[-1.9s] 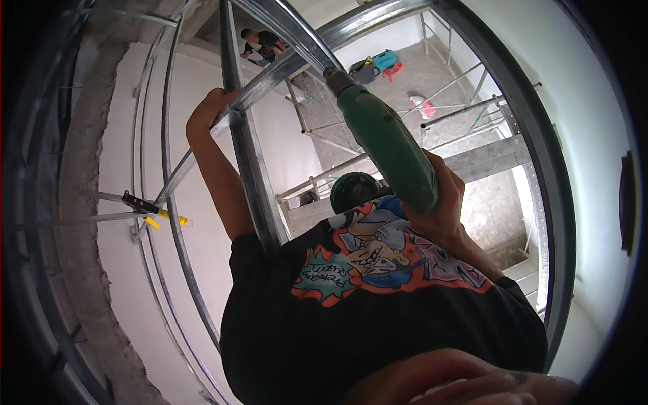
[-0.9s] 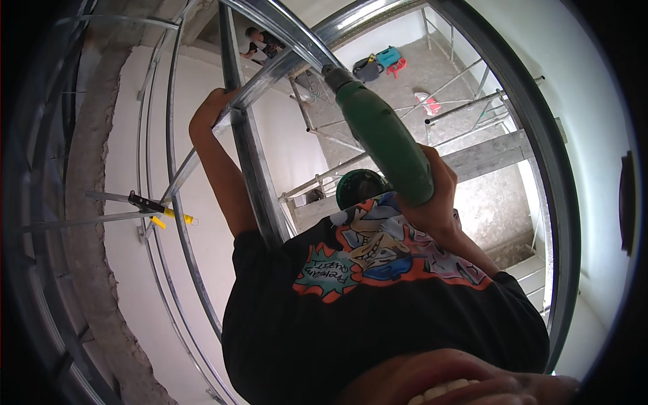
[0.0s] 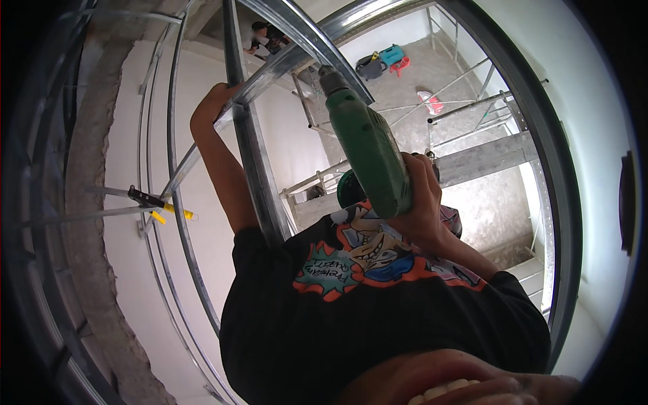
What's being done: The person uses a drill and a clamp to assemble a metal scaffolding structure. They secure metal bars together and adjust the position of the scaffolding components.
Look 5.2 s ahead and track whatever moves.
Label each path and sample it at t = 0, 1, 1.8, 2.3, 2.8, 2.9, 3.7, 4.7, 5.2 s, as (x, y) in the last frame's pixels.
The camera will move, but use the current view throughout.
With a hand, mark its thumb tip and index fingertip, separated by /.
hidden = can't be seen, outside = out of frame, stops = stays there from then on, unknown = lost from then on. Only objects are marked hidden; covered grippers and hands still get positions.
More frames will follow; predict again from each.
green electric drill: (368, 144) (361, 146) (364, 145) (367, 140) (371, 139) (371, 139) (371, 139) (413, 143) (446, 149)
left hand: (243, 81)/(234, 97) (239, 82)/(233, 94) (241, 82)/(235, 96) (241, 82)/(232, 97) (242, 83)/(238, 93) (242, 83)/(238, 93) (241, 86)/(235, 94) (249, 83)/(239, 96) (260, 91)/(250, 103)
right hand: (387, 197)/(400, 155) (381, 198)/(395, 158) (381, 198)/(398, 156) (383, 190)/(400, 152) (388, 184)/(403, 149) (389, 183)/(404, 149) (388, 184)/(401, 151) (426, 184)/(443, 149) (460, 177)/(467, 155)

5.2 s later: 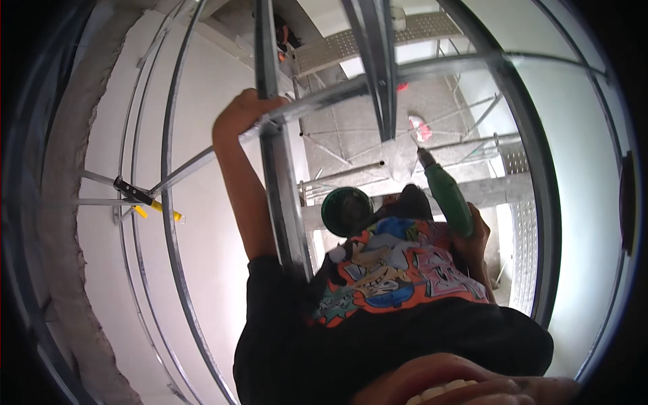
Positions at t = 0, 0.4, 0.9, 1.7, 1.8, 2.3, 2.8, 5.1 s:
green electric drill: (448, 194) (423, 171) (403, 194) hidden hidden hidden (401, 174) (379, 174)
small metal rivet: hidden hidden (279, 95) (269, 88) (269, 88) (245, 84) (222, 81) hidden
left hand: (284, 102)/(268, 112) (298, 103)/(274, 111) (295, 107)/(275, 115) (250, 81)/(233, 75) (240, 83)/(227, 76) (273, 96)/(270, 85) (223, 84)/(223, 86) (155, 210)/(157, 215)
right hand: (455, 222)/(465, 203) (435, 178)/(432, 167) (410, 194)/(403, 186) (406, 199)/(405, 200) (406, 199)/(404, 199) (407, 196)/(403, 197) (393, 166)/(388, 164) (378, 190)/(383, 185)

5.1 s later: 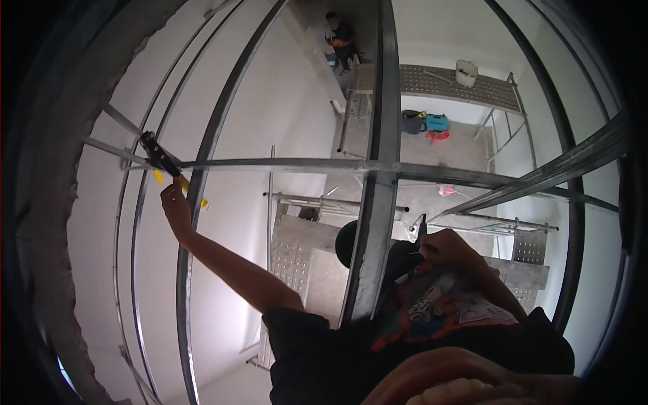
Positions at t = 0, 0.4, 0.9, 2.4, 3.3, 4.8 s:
black rivet gun with yellow handles: (162, 160) (159, 156) (140, 144) (405, 109) (456, 113) (425, 152)
left hand: (176, 182)/(176, 187) (175, 170)/(181, 177) (161, 161)/(162, 163) (378, 177)/(360, 171) (408, 201)/(385, 188) (339, 349)/(402, 337)
right hand: (423, 254)/(428, 250) (421, 261)/(426, 261) (421, 265)/(426, 263) (536, 231)/(555, 227) (524, 209)/(534, 204) (563, 268)/(519, 171)

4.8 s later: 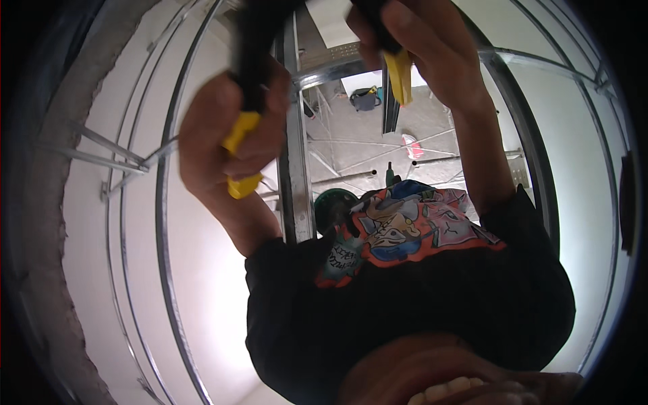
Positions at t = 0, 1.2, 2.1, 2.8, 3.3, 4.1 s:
black rivet gun with yellow handles: (278, 20) (410, 114) (411, 110) (408, 111) (411, 104) (410, 113)
left hand: (219, 78)/(287, 103) (279, 117)/(289, 121) (385, 121)/(375, 124) (407, 146)/(407, 132) (399, 144)/(395, 128) (389, 136)/(376, 133)
right hand: (403, 14)/(352, 6) (425, 154)/(424, 150) (428, 149)/(428, 143) (415, 147)/(413, 144) (421, 130)/(415, 141) (395, 141)/(399, 130)

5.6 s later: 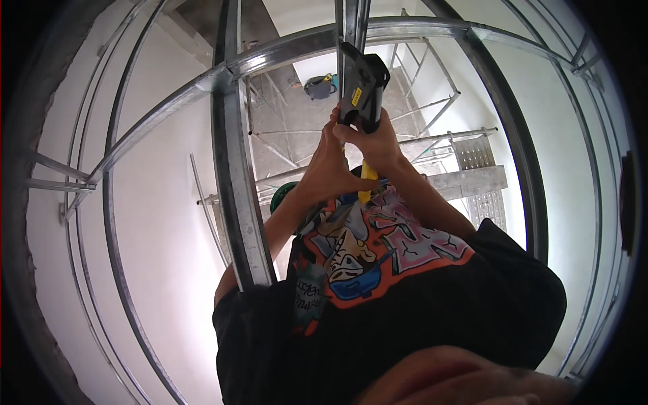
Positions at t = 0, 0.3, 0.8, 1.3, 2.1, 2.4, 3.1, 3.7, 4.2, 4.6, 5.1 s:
black rivet gun with yellow handles: (364, 93) (362, 86) (366, 94) (365, 92) (394, 99) (436, 99) (402, 117) (316, 181) (288, 210) (283, 221) (288, 221)
left hand: (375, 183)/(337, 110) (366, 169)/(334, 118) (361, 181)/(336, 119) (377, 167)/(338, 121) (384, 168)/(360, 127) (328, 170)/(321, 142) (314, 190)/(310, 180) (295, 212)/(278, 191) (291, 217)/(284, 217) (285, 225)/(287, 233) (289, 223)/(291, 228)
right hand: (337, 129)/(337, 109) (329, 111)/(336, 113) (353, 131)/(350, 116) (335, 117)/(339, 114) (357, 112)/(364, 119) (418, 107)/(425, 116) (413, 119)/(416, 124) (327, 172)/(316, 168) (303, 186)/(289, 178) (352, 192)/(345, 186) (355, 186)/(350, 188)

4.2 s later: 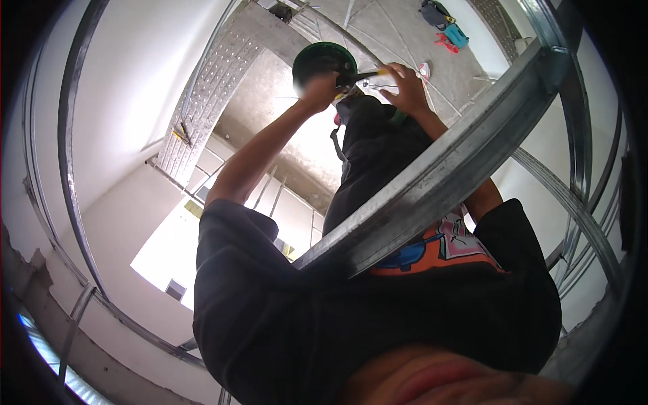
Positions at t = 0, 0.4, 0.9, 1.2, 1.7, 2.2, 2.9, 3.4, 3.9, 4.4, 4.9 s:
green electric drill: (398, 116) (403, 106) (405, 106) (407, 107) hidden hidden (334, 63) (334, 52) (324, 63) (304, 82) (303, 86)
black rivet gun with yellow handles: (349, 80) (319, 72) (322, 76) (317, 75) hidden hidden hidden hidden hidden hidden hidden
left hand: (345, 89)/(338, 79) (318, 77)/(309, 82) (321, 79)/(317, 83) (320, 89)/(316, 91) (324, 103)/(324, 90) (325, 254)/(320, 193) (222, 272)/(209, 280) (240, 242)/(234, 247) (330, 78)/(315, 79) (319, 75)/(303, 80) (310, 83)/(297, 91)
right hand: (384, 85)/(385, 67) (393, 123)/(392, 112) (399, 122)/(392, 116) (397, 124)/(391, 120) (401, 115)/(400, 113) (399, 99)/(400, 93) (339, 58)/(346, 47) (336, 40)/(341, 42) (345, 53)/(344, 64) (319, 71)/(319, 70) (367, 83)/(362, 70)

